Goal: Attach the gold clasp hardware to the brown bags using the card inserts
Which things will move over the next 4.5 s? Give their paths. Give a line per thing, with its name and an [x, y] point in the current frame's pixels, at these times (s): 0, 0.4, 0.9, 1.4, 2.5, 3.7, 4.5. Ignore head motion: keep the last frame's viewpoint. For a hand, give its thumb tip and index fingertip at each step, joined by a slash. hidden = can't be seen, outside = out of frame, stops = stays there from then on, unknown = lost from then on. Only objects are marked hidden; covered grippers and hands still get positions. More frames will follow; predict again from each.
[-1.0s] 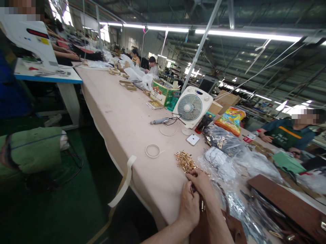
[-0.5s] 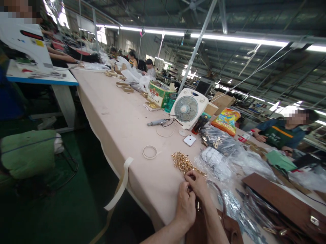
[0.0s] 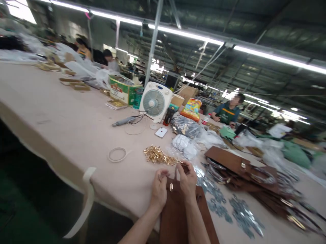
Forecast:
brown leather bag panel with handle: [179, 216] [191, 226] [191, 227] [199, 237] [192, 227] [189, 236] [187, 236]
left hand: [166, 176]/[167, 172] [170, 173]/[169, 171] [166, 174]/[161, 170] [208, 211]/[207, 209] [211, 188]/[210, 190] [203, 206]/[192, 188] [203, 206]/[193, 188]
right hand: [180, 165]/[181, 163] [216, 185]/[218, 188] [210, 192]/[210, 193] [213, 191]/[214, 192] [206, 198]/[206, 195] [205, 197]/[205, 194] [203, 194]/[201, 191]

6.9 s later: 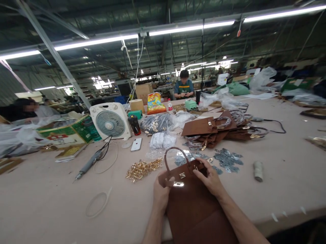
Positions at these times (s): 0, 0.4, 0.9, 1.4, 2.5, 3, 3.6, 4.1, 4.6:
brown leather bag panel with handle: [193, 207] [189, 207] [189, 208] [188, 220] [223, 204] [216, 207] [208, 210] [197, 210] [192, 212]
left hand: [173, 177]/[169, 171] [166, 175]/[169, 169] [166, 174]/[176, 171] [163, 174]/[176, 175] [182, 195]/[174, 187] unknown
right hand: [195, 170]/[196, 159] [186, 176]/[192, 160] [184, 177]/[192, 162] [205, 196]/[218, 173] [273, 211]/[300, 192] unknown

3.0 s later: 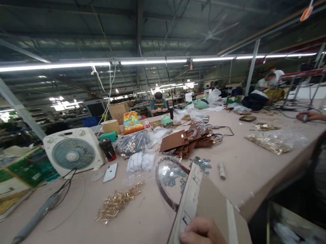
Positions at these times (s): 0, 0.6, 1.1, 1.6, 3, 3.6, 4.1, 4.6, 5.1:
brown leather bag panel with handle: [188, 217] [183, 224] [176, 229] [173, 235] [170, 230] [169, 229] [168, 228] [174, 240] [179, 243]
narrow silver backing plate: hidden hidden hidden hidden hidden hidden hidden [181, 170] [182, 191]

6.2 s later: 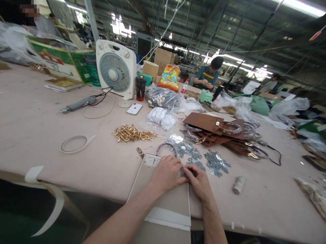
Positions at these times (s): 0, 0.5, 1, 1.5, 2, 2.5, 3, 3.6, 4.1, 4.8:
brown leather bag panel with handle: [164, 200] [164, 200] [163, 199] [163, 192] [162, 191] [162, 192] [161, 201] [156, 204] [155, 205] [155, 206]
square silver backing plate: hidden hidden hidden hidden hidden hidden [197, 157] [165, 165] [164, 169] [162, 168]
left hand: [188, 179]/[184, 169] [188, 179]/[184, 168] [188, 179]/[184, 168] [186, 179]/[185, 168] [186, 180]/[185, 168] [185, 181]/[186, 165] [168, 178]/[168, 164] [168, 177]/[167, 164] [167, 176]/[166, 165] [166, 174]/[166, 165]
right hand: [185, 169]/[183, 170] [185, 169]/[183, 171] [183, 170]/[182, 171] [193, 166]/[191, 163] [206, 154]/[203, 151] [194, 157]/[193, 155] [196, 156]/[197, 156] [167, 164]/[166, 165] [165, 167]/[164, 169] [164, 167]/[164, 168]

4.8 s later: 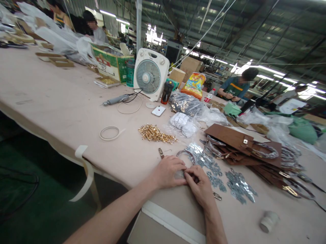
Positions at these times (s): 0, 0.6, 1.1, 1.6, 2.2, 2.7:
brown leather bag panel with handle: [174, 210] [183, 199] [186, 196] [186, 202] [183, 207] [183, 208]
left hand: [188, 181]/[188, 172] [187, 177]/[191, 169] [187, 179]/[192, 170] [189, 180]/[192, 170] [174, 175]/[176, 165] [174, 177]/[174, 167]
right hand: [187, 173]/[186, 175] [232, 178]/[221, 170] [214, 164]/[212, 163] [210, 166]/[209, 165] stops

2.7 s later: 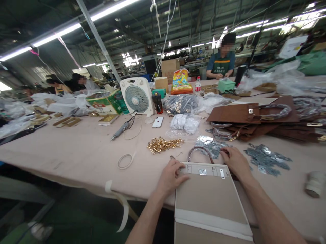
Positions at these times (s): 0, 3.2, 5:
brown leather bag panel with handle: [208, 203] [193, 197] [187, 187]
right hand: [222, 152]/[222, 151] [194, 163]/[193, 161] [183, 171]/[184, 168]

